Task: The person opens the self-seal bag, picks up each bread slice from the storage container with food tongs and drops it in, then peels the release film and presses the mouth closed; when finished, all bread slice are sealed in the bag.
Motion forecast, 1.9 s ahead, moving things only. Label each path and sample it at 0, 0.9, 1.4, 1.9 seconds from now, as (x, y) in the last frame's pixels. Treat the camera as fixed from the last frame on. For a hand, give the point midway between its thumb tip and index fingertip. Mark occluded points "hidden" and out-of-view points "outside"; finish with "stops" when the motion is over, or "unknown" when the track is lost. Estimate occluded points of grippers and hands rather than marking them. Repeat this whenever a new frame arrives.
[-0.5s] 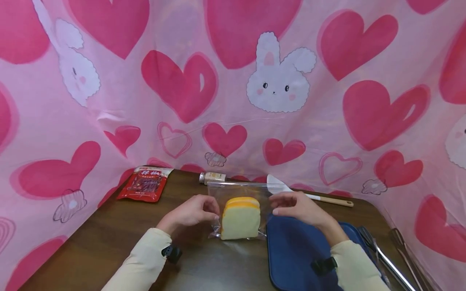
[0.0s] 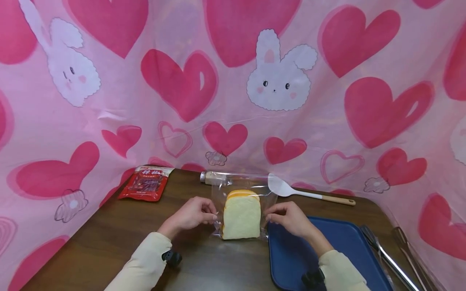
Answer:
clear self-seal bag with bread slices: (241, 209) (241, 212) (234, 219) (225, 230)
left hand: (215, 220) (211, 211) (205, 209) (201, 220)
right hand: (267, 219) (273, 216) (265, 222) (256, 233)

